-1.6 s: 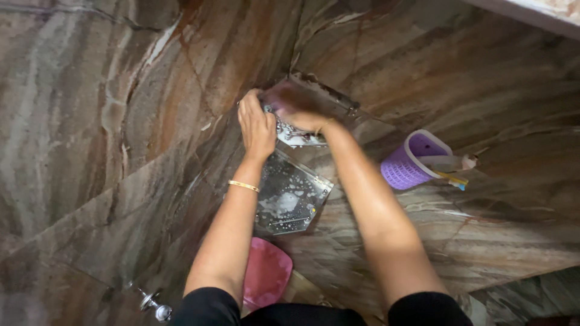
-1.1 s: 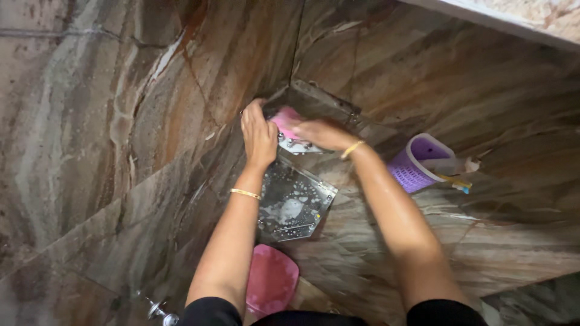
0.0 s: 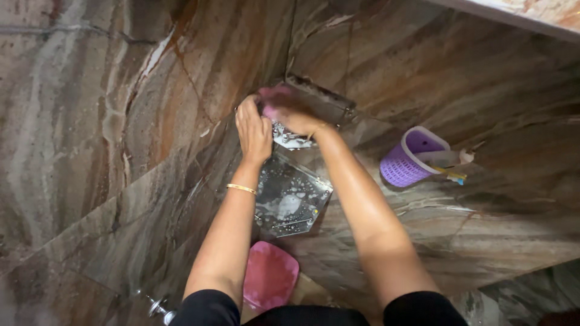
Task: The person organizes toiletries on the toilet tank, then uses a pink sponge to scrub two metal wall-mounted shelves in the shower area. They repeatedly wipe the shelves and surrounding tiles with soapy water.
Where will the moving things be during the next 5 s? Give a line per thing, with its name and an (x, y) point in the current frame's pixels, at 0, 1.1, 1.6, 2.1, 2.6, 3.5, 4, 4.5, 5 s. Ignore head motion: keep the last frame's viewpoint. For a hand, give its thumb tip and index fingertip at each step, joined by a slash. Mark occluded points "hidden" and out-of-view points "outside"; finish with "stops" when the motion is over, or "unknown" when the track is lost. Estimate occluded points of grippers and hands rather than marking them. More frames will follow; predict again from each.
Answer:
pink sponge: (275, 100) (276, 105) (295, 103) (293, 103) (466, 37) (425, 30) (357, 143) (329, 172) (300, 163)
left hand: (264, 118)/(256, 96) (268, 119)/(258, 98) (264, 118)/(256, 97) (264, 117)/(257, 96) (268, 115)/(263, 95) (269, 116)/(263, 97) (284, 118)/(288, 109) (308, 136)/(303, 131) (308, 137)/(304, 133)
right hand: (273, 113)/(266, 98) (277, 118)/(272, 109) (290, 123)/(285, 110) (285, 111)/(292, 111) (413, 55)/(428, 38) (384, 67)/(383, 52) (354, 156)/(356, 147) (331, 182)/(324, 173) (304, 163)/(297, 152)

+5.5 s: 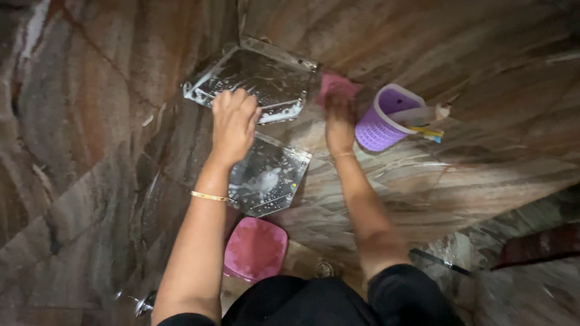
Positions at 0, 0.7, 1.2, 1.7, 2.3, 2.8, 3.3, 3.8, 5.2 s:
pink sponge: (338, 89) (333, 113) (245, 103) (258, 90) (254, 93) (262, 84) (250, 72) (237, 71) (240, 104)
left hand: (261, 110)/(255, 107) (260, 115)/(254, 110) (222, 141)/(202, 119) (199, 152)/(175, 133) (206, 154)/(184, 134) (213, 150)/(194, 131) (213, 153)/(196, 132) (209, 152)/(193, 132) (202, 156)/(184, 133)
right hand: (332, 115)/(331, 98) (343, 115)/(349, 111) (257, 106)/(255, 102) (262, 92)/(273, 97) (251, 95)/(257, 100) (254, 84)/(250, 91) (250, 54)/(236, 58) (233, 70)/(239, 73) (245, 105)/(255, 110)

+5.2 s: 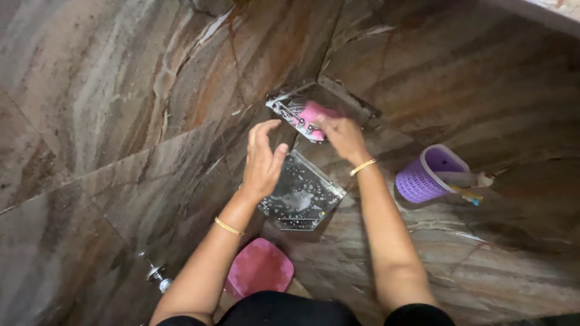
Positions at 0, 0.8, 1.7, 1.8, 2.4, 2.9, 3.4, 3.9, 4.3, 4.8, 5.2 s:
pink sponge: (314, 117) (290, 107) (332, 104) (341, 107) (334, 119) (328, 96) (306, 97) (288, 106) (297, 111) (337, 102) (333, 86)
left hand: (284, 142)/(275, 120) (281, 145)/(277, 123) (265, 151)/(259, 127) (263, 148)/(259, 128) (289, 157)/(282, 135) (275, 152)/(269, 132) (273, 151)/(268, 133) (281, 155)/(275, 134) (278, 152)/(273, 131) (343, 119)/(336, 117) (336, 103)/(335, 93)
right hand: (320, 118)/(323, 126) (306, 94)/(300, 104) (339, 99)/(340, 97) (343, 97)/(336, 102) (352, 104)/(351, 115) (335, 88)/(341, 99) (314, 98)/(318, 111) (310, 104)/(306, 117) (319, 113)/(314, 120) (403, 139)/(388, 135) (399, 181)/(375, 171)

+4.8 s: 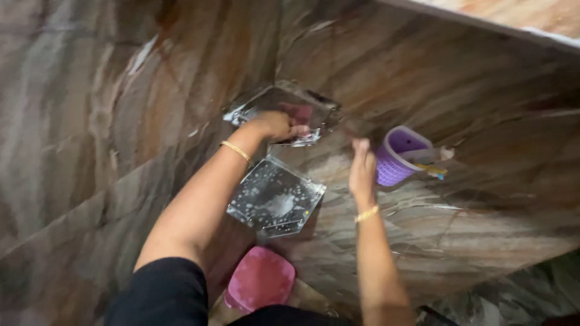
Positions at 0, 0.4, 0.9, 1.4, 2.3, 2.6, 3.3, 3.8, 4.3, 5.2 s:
pink sponge: (297, 114) (292, 99) (317, 113) (313, 117) (254, 114) (289, 108) (323, 108) (276, 98) (296, 120) (265, 111)
left hand: (305, 130)/(300, 129) (298, 115)/(295, 105) (314, 127)/(319, 130) (313, 122)/(313, 116) (258, 123)/(247, 117) (297, 119)/(294, 107) (326, 114)/(327, 111) (283, 104)/(279, 103) (286, 125)/(297, 119) (280, 108)/(260, 111)
right hand: (365, 138)/(352, 136) (370, 180)/(348, 173) (336, 183)/(318, 178) (321, 189)/(303, 185) (326, 200)/(306, 192) (314, 202)/(296, 194) (331, 211)/(315, 210) (311, 217)/(297, 219) (307, 209)/(293, 211) (307, 216)/(293, 220)

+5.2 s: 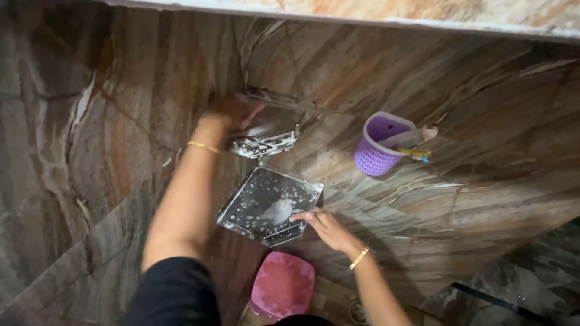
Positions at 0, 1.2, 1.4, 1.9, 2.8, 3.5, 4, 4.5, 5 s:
pink sponge: (248, 113) (284, 117) (269, 107) (268, 124) (289, 117) (259, 131) (265, 107) (293, 114) (257, 113)
left hand: (261, 107)/(245, 114) (279, 121)/(281, 117) (276, 108)/(268, 113) (266, 134)/(273, 124) (286, 122)/(281, 122) (261, 141)/(270, 128) (272, 107)/(272, 104) (293, 119)/(287, 119) (258, 123)/(259, 111)
right hand: (306, 213)/(294, 219) (293, 218)/(281, 226) (296, 221)/(285, 228) (302, 210)/(288, 213) (302, 214)/(290, 220) (320, 207)/(301, 206) (312, 209)/(296, 210) (307, 214)/(293, 218) (319, 214)/(303, 217)

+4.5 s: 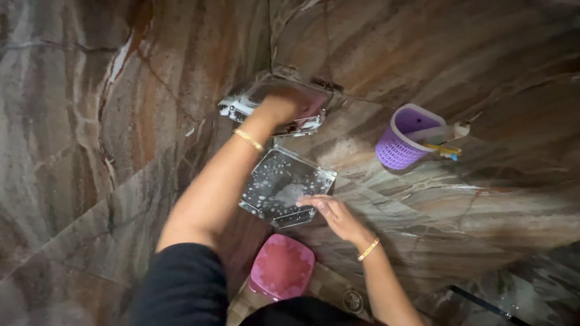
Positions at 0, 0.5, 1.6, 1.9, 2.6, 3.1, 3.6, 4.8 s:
pink sponge: (311, 101) (275, 96) (281, 103) (322, 108) (308, 86) (269, 105) (312, 102) (280, 106)
left hand: (310, 107)/(305, 106) (275, 107)/(277, 94) (291, 107)/(278, 102) (330, 107)/(323, 106) (323, 79)/(316, 79) (275, 115)/(272, 117) (319, 107)/(321, 103) (284, 107)/(280, 108)
right hand: (317, 201)/(301, 205) (328, 203)/(310, 205) (313, 203)/(297, 209) (304, 210)/(290, 215) (351, 213)/(330, 212) (346, 217)/(326, 219) (340, 217)/(322, 220) (304, 213)/(289, 218)

